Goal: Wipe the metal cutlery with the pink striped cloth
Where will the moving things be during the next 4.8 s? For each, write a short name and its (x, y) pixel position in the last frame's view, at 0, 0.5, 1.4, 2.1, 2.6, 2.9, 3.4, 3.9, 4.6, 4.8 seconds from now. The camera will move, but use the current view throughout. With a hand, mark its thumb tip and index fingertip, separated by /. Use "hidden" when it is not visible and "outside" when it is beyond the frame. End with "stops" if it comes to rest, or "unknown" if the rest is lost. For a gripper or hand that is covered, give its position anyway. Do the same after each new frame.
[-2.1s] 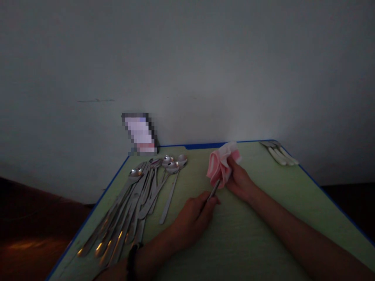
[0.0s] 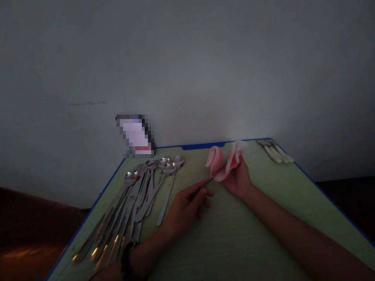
metal spoon: (212, 179) (217, 182) (218, 192) (221, 192) (219, 193) stops
left hand: (206, 190)/(212, 184) (209, 203)/(218, 186) (216, 210)/(225, 204) (217, 219)/(225, 217) (217, 217)/(222, 206) (215, 215)/(219, 196) (215, 215)/(217, 203) (215, 216)/(216, 207) (214, 218)/(220, 196) (215, 217)/(218, 202)
right hand: (235, 151)/(224, 153) (237, 152)/(230, 154) (226, 155)/(220, 162) (233, 150)/(221, 154) (229, 151)/(219, 157) stops

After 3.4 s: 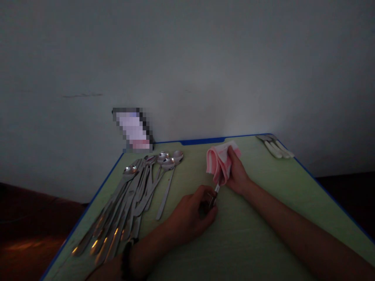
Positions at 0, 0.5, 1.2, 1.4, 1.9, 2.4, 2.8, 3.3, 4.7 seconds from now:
left hand: (214, 210)/(216, 198) (214, 211)/(215, 202) (213, 213)/(219, 191) (214, 212)/(217, 197) (214, 212)/(217, 197) (214, 210)/(221, 190) (214, 208)/(221, 187) (211, 206)/(217, 191) (210, 209)/(217, 186)

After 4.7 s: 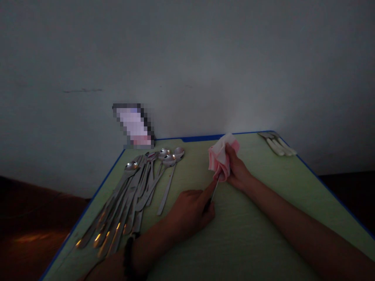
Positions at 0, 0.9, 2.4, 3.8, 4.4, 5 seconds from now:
pink and white striped cloth: (221, 156) (218, 154) (214, 158) (219, 154) (225, 157) (222, 160)
metal spoon: (216, 185) (212, 183) (213, 186) (209, 179) (212, 173) (212, 186)
left hand: (210, 206)/(218, 182) (211, 200)/(217, 187) (212, 201)/(218, 190) (208, 190)/(214, 180) (206, 192)/(213, 173) (209, 200)/(211, 186)
right hand: (226, 145)/(218, 152) (222, 149)/(217, 151) (215, 156)/(216, 157) (227, 144)/(217, 147) (234, 142)/(226, 145) (223, 151)/(220, 155)

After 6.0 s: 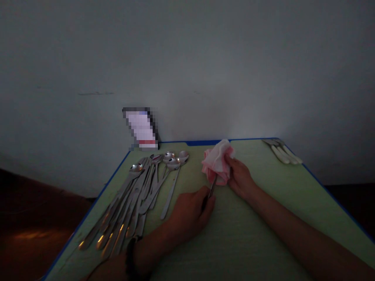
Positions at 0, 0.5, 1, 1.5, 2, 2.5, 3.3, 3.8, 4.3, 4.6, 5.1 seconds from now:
pink and white striped cloth: (217, 162) (218, 166) (219, 165) (216, 168) (235, 159) (226, 182) (236, 171) (249, 102) (236, 119) (240, 118) (237, 138)
metal spoon: (213, 185) (211, 186) (211, 185) (206, 186) (194, 148) (183, 168) (196, 161) (208, 127) (214, 142) (218, 145) (222, 154)
left hand: (214, 199)/(210, 207) (211, 198)/(213, 191) (210, 193)/(214, 197) (206, 195)/(211, 198) (165, 156)/(175, 161) (157, 172)/(166, 178) (171, 172)/(177, 174) (192, 136)/(196, 152) (218, 150)/(219, 154) (222, 154)/(223, 157) (219, 170)/(213, 186)
right hand: (226, 155)/(221, 156) (227, 155)/(220, 163) (224, 157)/(220, 159) (221, 160)/(217, 161) (227, 151)/(221, 156) (216, 181)/(214, 183) (226, 167)/(225, 170) (268, 86)/(244, 94) (216, 138)/(216, 135) (218, 134)/(217, 136) unknown

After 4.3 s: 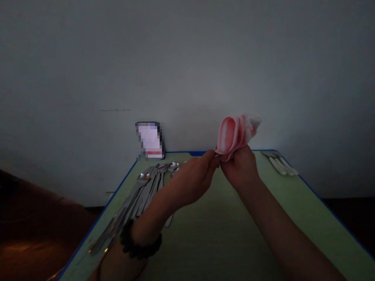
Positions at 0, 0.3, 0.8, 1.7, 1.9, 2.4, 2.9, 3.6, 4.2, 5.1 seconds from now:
pink and white striped cloth: (236, 135) (238, 135) (236, 152) (231, 185) (224, 185) (212, 184) (221, 184) (226, 145) (218, 138) (220, 177)
metal spoon: (217, 155) (221, 158) (224, 166) (198, 168) (200, 171) (202, 171) (204, 172) (204, 152) (214, 156) (205, 163)
left hand: (220, 162)/(221, 165) (224, 165)/(225, 168) (222, 179)/(217, 193) (183, 168)/(179, 177) (190, 169)/(187, 179) (199, 175)/(196, 182) (194, 171)/(190, 179) (197, 160)/(189, 172) (213, 162)/(211, 174) (198, 153)/(194, 162)

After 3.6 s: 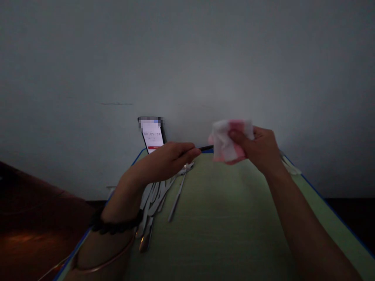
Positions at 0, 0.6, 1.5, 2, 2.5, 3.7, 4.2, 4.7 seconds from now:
pink and white striped cloth: (231, 141) (222, 134) (224, 174) (230, 176) (230, 169) (215, 172) (233, 174) (219, 177)
metal spoon: (207, 148) (217, 152) (208, 160) (212, 158) (213, 157) (205, 157) (202, 152) (204, 151)
left hand: (201, 156)/(192, 168) (217, 158)/(214, 171) (202, 149)/(197, 158) (205, 144)/(200, 153) (201, 143)/(197, 150) (206, 152)/(198, 159) (185, 149)/(183, 151) (182, 142)/(179, 149)
right hand: (231, 135)/(231, 143) (232, 129)/(219, 141) (214, 166)/(228, 178) (219, 167)/(230, 177) (220, 159)/(229, 173) (209, 163)/(211, 171) (225, 162)/(220, 172) (231, 163)/(222, 154)

